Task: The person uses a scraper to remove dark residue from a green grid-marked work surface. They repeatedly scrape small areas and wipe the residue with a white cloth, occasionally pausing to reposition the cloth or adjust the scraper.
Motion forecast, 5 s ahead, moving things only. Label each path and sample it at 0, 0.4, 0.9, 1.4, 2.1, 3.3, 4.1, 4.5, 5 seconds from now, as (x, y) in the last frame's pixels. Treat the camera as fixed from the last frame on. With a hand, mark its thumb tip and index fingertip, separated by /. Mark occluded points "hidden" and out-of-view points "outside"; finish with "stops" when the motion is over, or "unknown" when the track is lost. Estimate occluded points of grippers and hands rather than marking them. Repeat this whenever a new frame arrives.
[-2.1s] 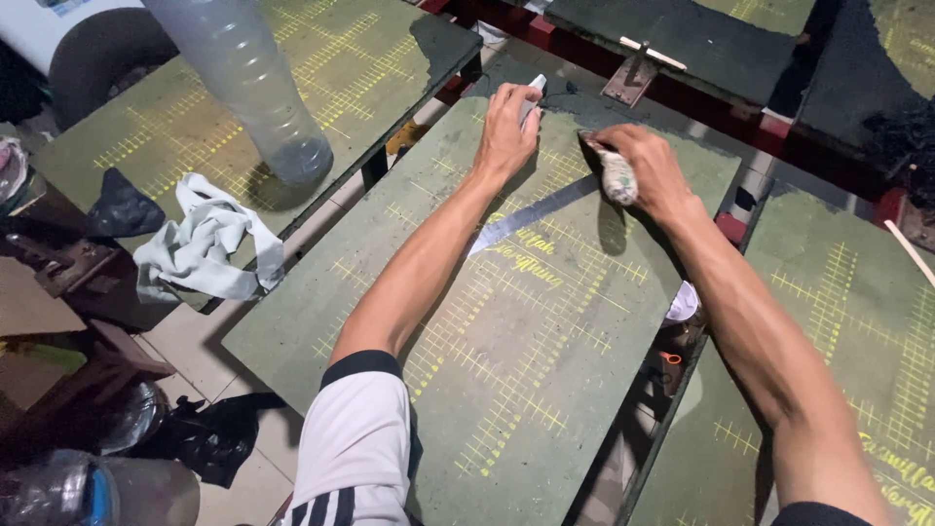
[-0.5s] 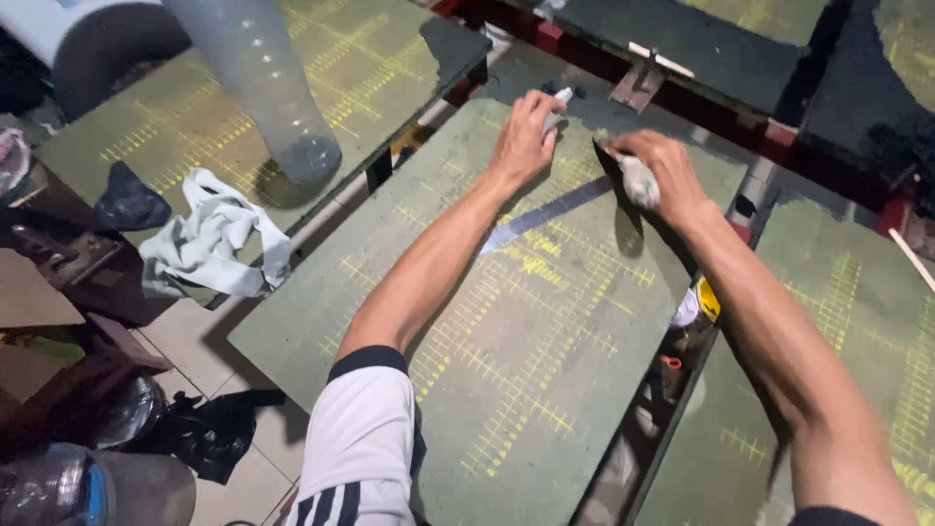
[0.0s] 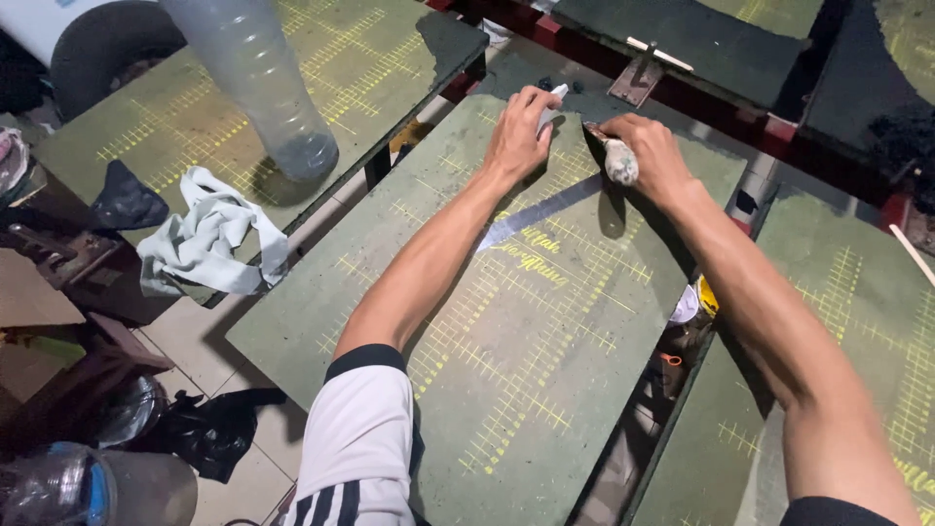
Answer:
scraper with paint-stained white handle: (614, 152) (612, 155) (606, 162) (603, 145) (608, 142) (631, 131) (639, 160) (637, 156) (630, 159)
right hand: (620, 149)/(598, 130) (609, 150)/(595, 136) (590, 150)/(593, 145) (589, 130)/(592, 129) (596, 130)/(598, 126) (615, 129)/(610, 120) (635, 150)/(616, 127) (626, 142)/(614, 137) (620, 149)/(614, 142)

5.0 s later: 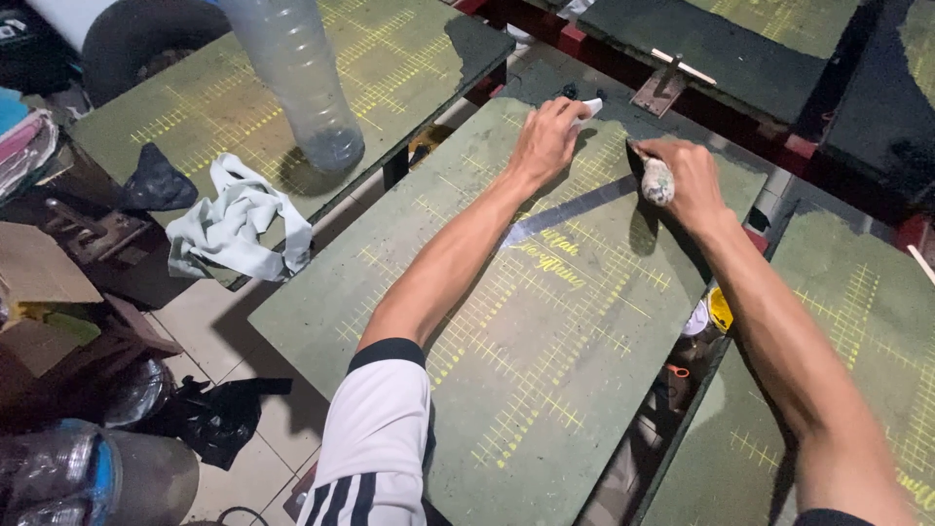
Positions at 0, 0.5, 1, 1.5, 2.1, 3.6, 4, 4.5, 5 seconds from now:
scraper with paint-stained white handle: (652, 171) (656, 175) (651, 161) (648, 148) (653, 139) (635, 120) (600, 132) (619, 121) (687, 126)
small white cloth: (589, 110) (590, 111) (583, 106) (574, 99) (573, 97) (536, 95) (537, 95) (538, 89) (555, 97)
left hand: (573, 131)/(585, 119) (575, 127)/(590, 116) (567, 127)/(580, 116) (568, 120)/(574, 105) (566, 121)/(572, 106) (542, 119)/(539, 97) (538, 116)/(536, 96) (539, 109)/(538, 91) (547, 116)/(556, 97)
right hand: (642, 161)/(636, 154) (643, 161)/(639, 149) (626, 151)/(622, 140) (634, 133)/(616, 115) (639, 126)/(626, 110) (621, 129)/(605, 111) (599, 134)/(582, 124) (612, 116)/(595, 100) (641, 112)/(642, 101)

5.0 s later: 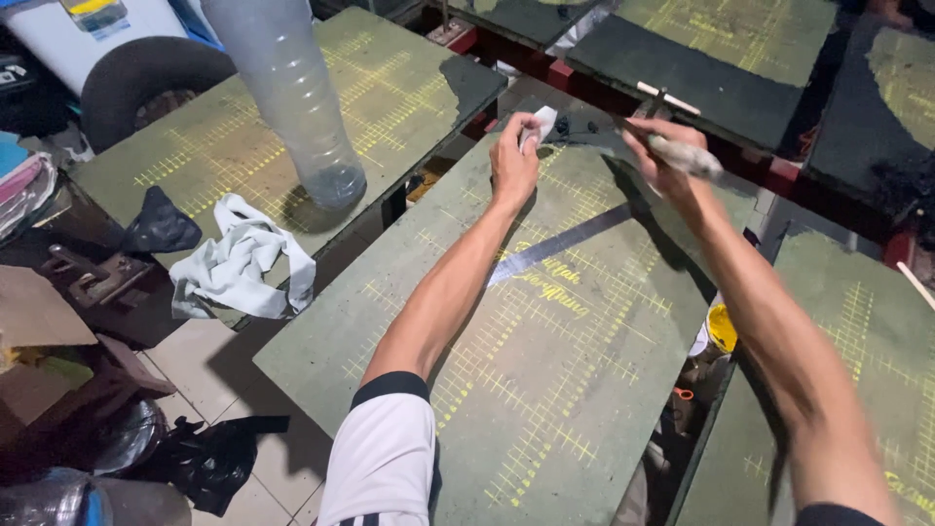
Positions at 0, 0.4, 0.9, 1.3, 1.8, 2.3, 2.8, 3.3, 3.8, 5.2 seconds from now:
scraper with paint-stained white handle: (665, 148) (653, 206) (643, 200) (639, 207) (571, 242) (583, 256) stops
small white cloth: (539, 124) (545, 126) (549, 135) (568, 144) (559, 155) (584, 173) (666, 145) (628, 168) (622, 171) (612, 157)
left hand: (533, 141)/(540, 124) (535, 138)/(544, 115) (540, 144)/(549, 128) (556, 156)/(561, 145) (565, 150)/(558, 137) (592, 166)/(589, 149) (592, 164)/(577, 151) (590, 172)/(579, 160) (593, 178)/(589, 168) (607, 185)/(599, 176)
right hand: (621, 136)/(621, 125) (637, 198)/(624, 182) (638, 199)/(625, 190) (620, 189)/(615, 178) (570, 237)/(552, 219) (591, 186)/(604, 145) (634, 139)/(664, 143) (620, 173)/(634, 176) (615, 174)/(617, 167) (619, 157)/(615, 154)

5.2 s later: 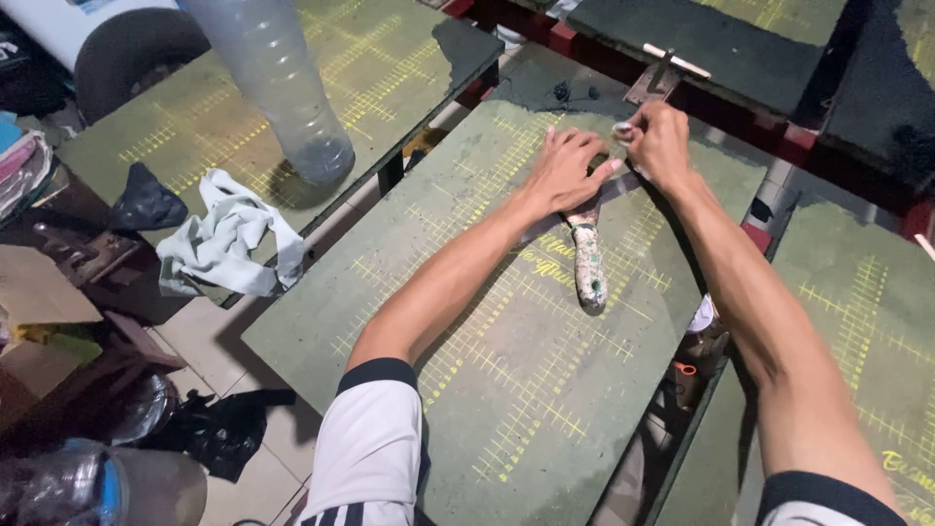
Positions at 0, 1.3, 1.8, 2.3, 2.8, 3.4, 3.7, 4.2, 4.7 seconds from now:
small white cloth: (624, 131) (630, 109) (628, 127) (638, 130) (632, 115) (634, 125) (638, 109) (633, 116) (640, 132)
right hand: (631, 131)/(627, 128) (631, 104)/(635, 108) (629, 133)/(628, 132) (642, 136)/(640, 131) (639, 114)/(644, 113) (631, 127)/(637, 122) (639, 112)/(645, 110) (631, 117)/(637, 112) (637, 136)/(642, 129)

